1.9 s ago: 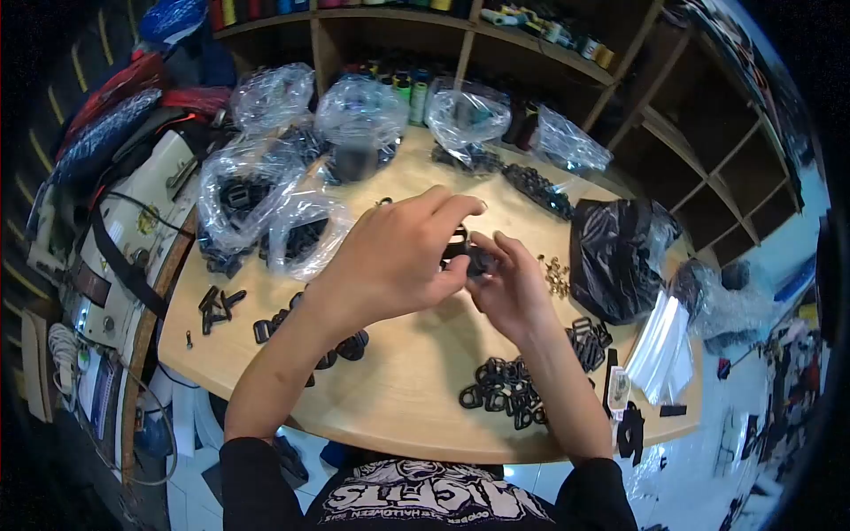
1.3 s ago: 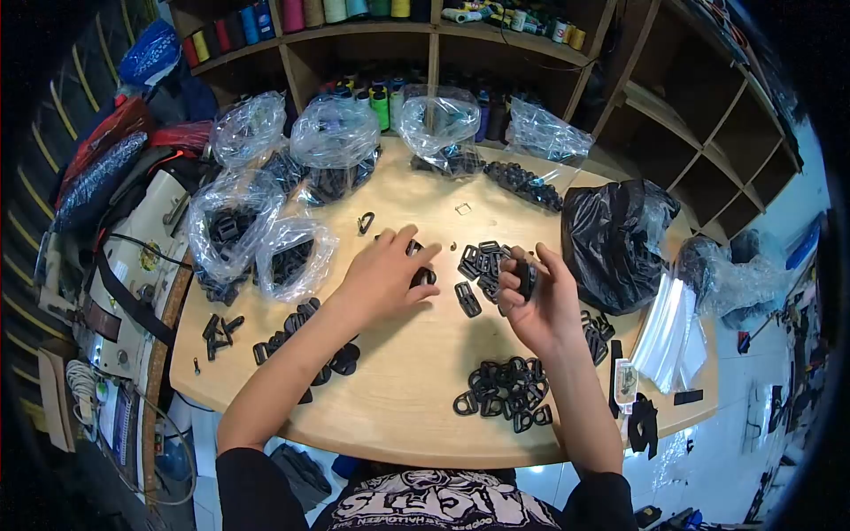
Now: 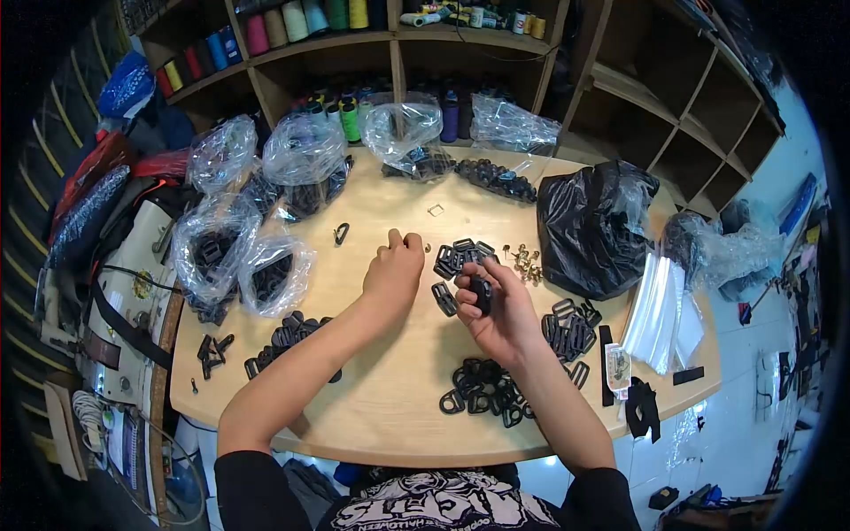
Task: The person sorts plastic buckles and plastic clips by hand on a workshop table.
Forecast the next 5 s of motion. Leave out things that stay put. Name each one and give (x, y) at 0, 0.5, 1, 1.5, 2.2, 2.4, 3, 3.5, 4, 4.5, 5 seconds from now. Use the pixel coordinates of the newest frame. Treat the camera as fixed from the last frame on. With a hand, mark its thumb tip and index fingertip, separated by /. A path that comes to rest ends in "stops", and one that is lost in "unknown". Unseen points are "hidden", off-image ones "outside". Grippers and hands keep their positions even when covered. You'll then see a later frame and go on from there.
handful of black plastic buckles: (481, 293) (434, 257) hidden hidden hidden hidden hidden hidden hidden hidden hidden
pile of black ladder-lock buckles: (292, 345) (292, 345) (292, 345) (292, 345) (292, 345) (292, 345) (293, 356) (295, 358) stops
bunch of black plastic D-rings: (485, 389) (485, 389) (485, 389) (485, 389) (485, 389) (485, 389) (485, 389) (485, 389) (485, 389) (485, 389) (477, 372)
left hand: (409, 266)/(404, 250) (412, 248)/(415, 232) (291, 223)/(262, 167) (113, 314)/(100, 293) (232, 350)/(231, 341) (266, 376)/(254, 357) (281, 379)/(254, 356) (281, 360)/(259, 334) (230, 353)/(234, 333) (405, 403)/(418, 383) (388, 395)/(401, 376)
right hand: (489, 258)/(469, 268) (427, 227)/(395, 230) (309, 202)/(282, 202) (204, 202)/(211, 208) (360, 334)/(355, 315) (353, 354)/(346, 325) (340, 397)/(310, 319) (318, 406)/(286, 322) (387, 271)/(391, 246) (514, 407)/(535, 363) (460, 398)/(476, 349)

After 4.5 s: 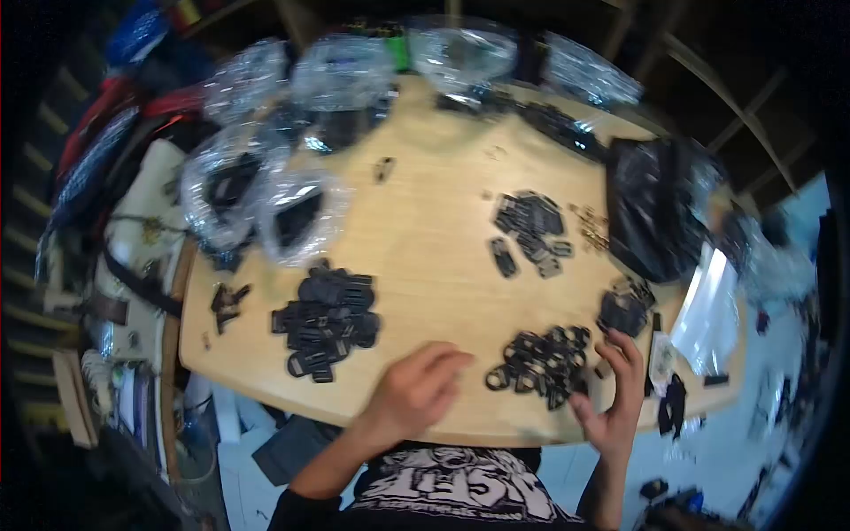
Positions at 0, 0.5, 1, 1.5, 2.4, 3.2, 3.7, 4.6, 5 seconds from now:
bunch of black plastic D-rings: (539, 364) (541, 349) (536, 354) (536, 353) (537, 321) (313, 226) (299, 207) hidden hidden
clear plastic bag of D-rings: (300, 219) (300, 219) (300, 219) (300, 219) (300, 219) (287, 204) (281, 188) (303, 190) (301, 188)
left hand: (449, 379)/(468, 359) (431, 371)/(451, 352) (499, 372)/(512, 345) (505, 371)/(519, 339) (336, 325)/(333, 291) (256, 226)/(247, 213) (262, 208)/(258, 199) (251, 203)/(252, 194) (253, 205)/(254, 196)
right hand: (568, 396)/(597, 350) (508, 376)/(534, 323) (506, 371)/(527, 328) (509, 367)/(520, 322) (522, 311)/(529, 301) (292, 214)/(304, 231) (267, 191)/(268, 203) (278, 175)/(291, 180) (274, 170)/(289, 164)

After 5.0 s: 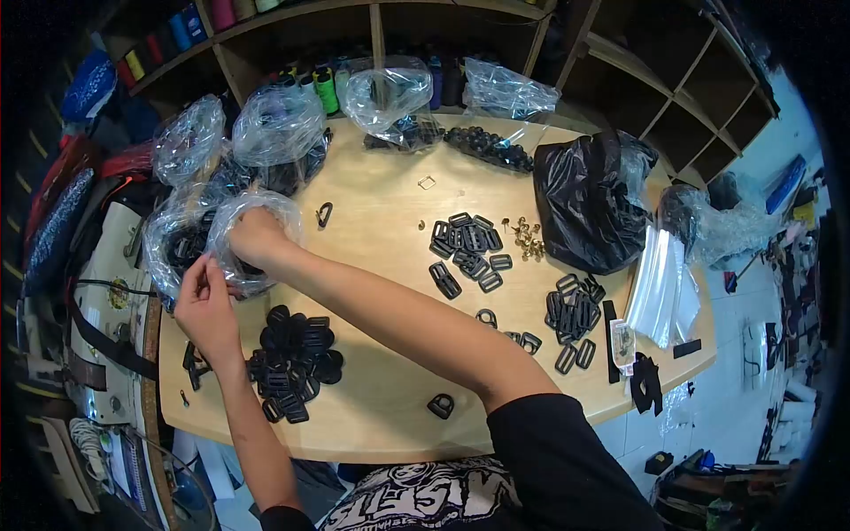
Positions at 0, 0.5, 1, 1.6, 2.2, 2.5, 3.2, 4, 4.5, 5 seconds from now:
smaller bunch of black plastic D-rings: (510, 335) (510, 335) (483, 337) (438, 356) (438, 363) (452, 363) (485, 363) (525, 381) (474, 358) (305, 250)
clear plastic bag of D-rings: (252, 242) (277, 253) (277, 253) (277, 253) (277, 253) (277, 253) (277, 253) (277, 253) (277, 253) (270, 250)
left hand: (211, 263)/(210, 254) (343, 347)/(320, 305) (442, 415)/(451, 381) (454, 365)/(463, 321) (447, 352)/(449, 339) (454, 357)/(448, 343) (517, 362)/(528, 337) (496, 353)/(516, 328) (432, 366)/(449, 319) (258, 276)/(230, 251)
right hand: (226, 226)/(239, 219) (497, 369)/(498, 309) (458, 360)/(474, 302) (461, 362)/(472, 328) (470, 364)/(475, 341) (480, 364)/(479, 346) (533, 323)/(520, 326) (576, 342)/(562, 340) (497, 318)/(477, 321) (268, 231)/(264, 241)

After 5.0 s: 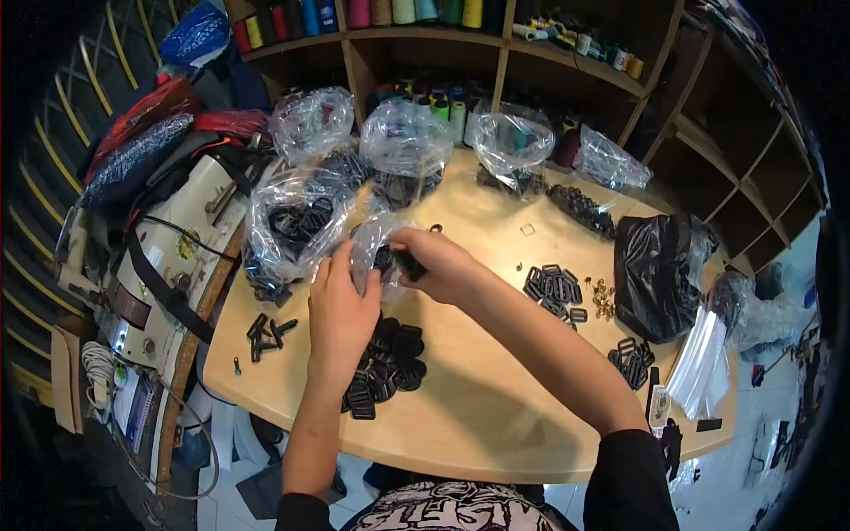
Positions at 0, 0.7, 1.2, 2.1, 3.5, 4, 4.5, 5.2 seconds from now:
clear plastic bag of D-rings: (382, 252) (378, 248) (389, 228) (560, 171) (610, 230) (600, 223) (597, 227) (591, 234)
left hand: (372, 273)/(349, 242) (331, 240)/(334, 220) (333, 182)/(329, 183) (533, 120)/(528, 116) (615, 217)/(628, 183) (588, 182)/(590, 187) (581, 185)/(583, 167) (588, 211)/(581, 197)
right hand: (391, 235)/(385, 243) (421, 217)/(445, 186) (445, 176)/(441, 183) (620, 168)/(615, 182) (632, 222)/(630, 199) (635, 218)/(628, 208) (620, 232)/(624, 209) (616, 236)/(618, 233)

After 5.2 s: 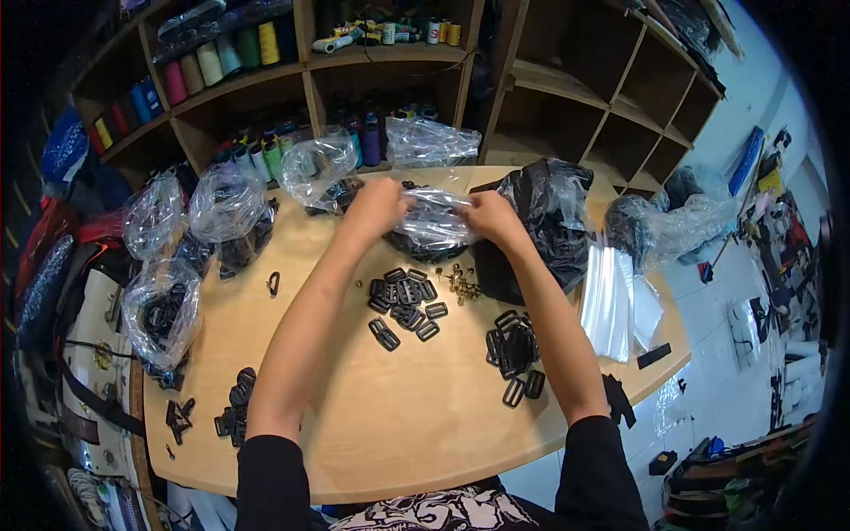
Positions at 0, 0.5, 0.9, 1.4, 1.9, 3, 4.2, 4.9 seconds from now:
clear plastic bag of D-rings: (432, 222) (436, 217) (443, 220) (433, 219) (447, 190) (446, 202) stops
clear zip bag of small black parts: (430, 151) (420, 153) (420, 147) (435, 117) (417, 147) (414, 148) (426, 145) (426, 145)
left hand: (413, 203)/(404, 191) (455, 219)/(445, 207) (439, 229)/(447, 206) (441, 240)/(454, 208) (463, 212)/(467, 195) (319, 200)/(317, 179) (283, 177)/(296, 172) (285, 162)/(286, 157)
right hand: (456, 215)/(463, 210) (446, 155)/(456, 121) (446, 142)/(464, 139) (459, 88)/(466, 82) (446, 125)/(454, 126) (451, 134)/(455, 137) (357, 164)/(360, 161) (354, 153)/(359, 148)

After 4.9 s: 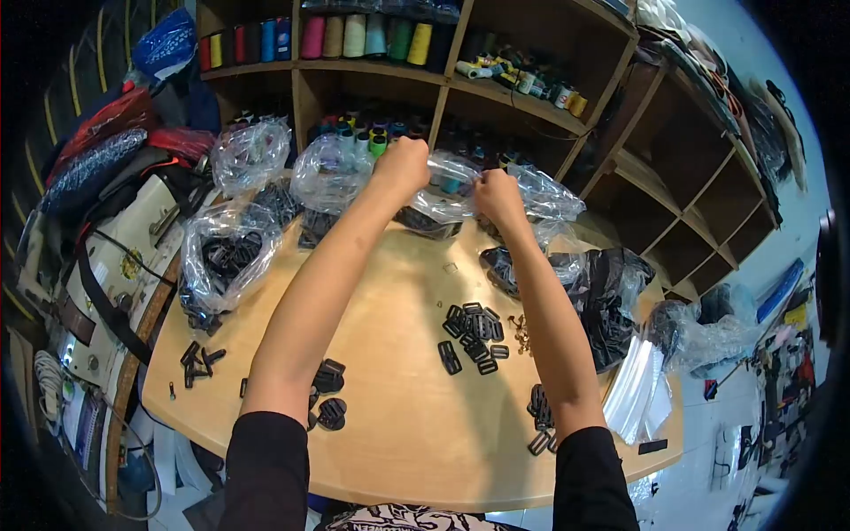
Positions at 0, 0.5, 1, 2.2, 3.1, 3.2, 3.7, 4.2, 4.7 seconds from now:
clear plastic bag of black clips: (441, 194) (439, 210) (445, 215) (443, 224) (446, 217) stops
left hand: (414, 166)/(415, 161) (441, 183)/(441, 178) (428, 204)/(441, 187) (424, 245)/(429, 234) (397, 422)/(403, 410) (400, 422)/(408, 411) (444, 312)/(454, 303) (431, 298)/(431, 287) (398, 303)/(408, 280)
right hand: (477, 185)/(480, 181) (461, 188)/(473, 204) (451, 221)/(450, 195) (443, 224)/(445, 203) (612, 311)/(615, 302) (607, 302)/(613, 289) (580, 307)/(582, 296) (579, 307)/(579, 300) (586, 289)/(583, 286)

